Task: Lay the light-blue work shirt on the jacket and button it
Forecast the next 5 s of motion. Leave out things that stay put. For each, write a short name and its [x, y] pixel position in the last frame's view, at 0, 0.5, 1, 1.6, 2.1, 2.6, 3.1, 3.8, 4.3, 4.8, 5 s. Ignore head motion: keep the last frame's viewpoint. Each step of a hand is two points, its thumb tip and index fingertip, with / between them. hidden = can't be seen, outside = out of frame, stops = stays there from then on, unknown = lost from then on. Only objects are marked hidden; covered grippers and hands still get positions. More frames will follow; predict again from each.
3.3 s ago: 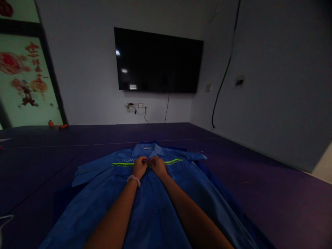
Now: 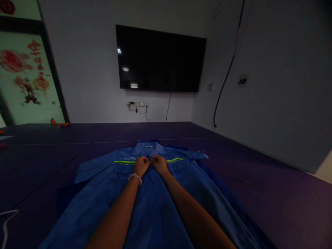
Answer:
light-blue work shirt: [153, 190] [152, 190] [152, 190] [152, 190] [152, 190] [152, 191] [152, 199] [155, 202] stops
left hand: [148, 161]/[149, 163] [149, 163]/[149, 163] [149, 162]/[149, 162] [148, 161]/[149, 162] [147, 159]/[148, 163] [147, 160]/[149, 159] [148, 159]/[148, 162] [152, 178]/[153, 178] [150, 178]/[152, 179] [149, 177]/[151, 175] [149, 180]/[151, 175]
right hand: [152, 160]/[150, 160] [153, 161]/[151, 162] [153, 160]/[150, 160] [152, 161]/[150, 159] [152, 160]/[149, 160] [153, 157]/[151, 155] [151, 182]/[154, 179] [157, 172]/[155, 175] [155, 174]/[155, 179] [155, 172]/[154, 176] [155, 171]/[153, 175]

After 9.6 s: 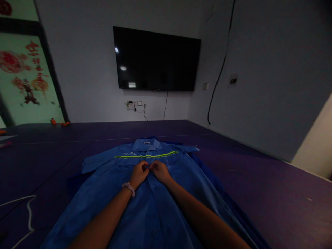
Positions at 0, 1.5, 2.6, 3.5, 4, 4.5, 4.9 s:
left hand: [147, 170]/[150, 167] [148, 170]/[150, 166] [147, 162]/[147, 163] [146, 199]/[152, 196] [151, 196]/[153, 196] [151, 196]/[151, 195] [152, 192]/[151, 192]
right hand: [151, 168]/[149, 168] [151, 167]/[149, 169] [151, 166]/[150, 169] [153, 201]/[157, 192] [160, 198]/[158, 194] [158, 193]/[156, 192] [159, 187]/[155, 191]

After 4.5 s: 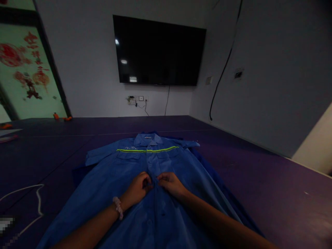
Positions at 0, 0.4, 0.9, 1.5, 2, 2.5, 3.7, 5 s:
left hand: [152, 187]/[151, 186] [152, 183]/[151, 183] [150, 183]/[153, 182] [150, 182]/[154, 181] [148, 185]/[154, 180] [148, 185]/[155, 180] [148, 186]/[156, 182] [148, 187]/[157, 183]

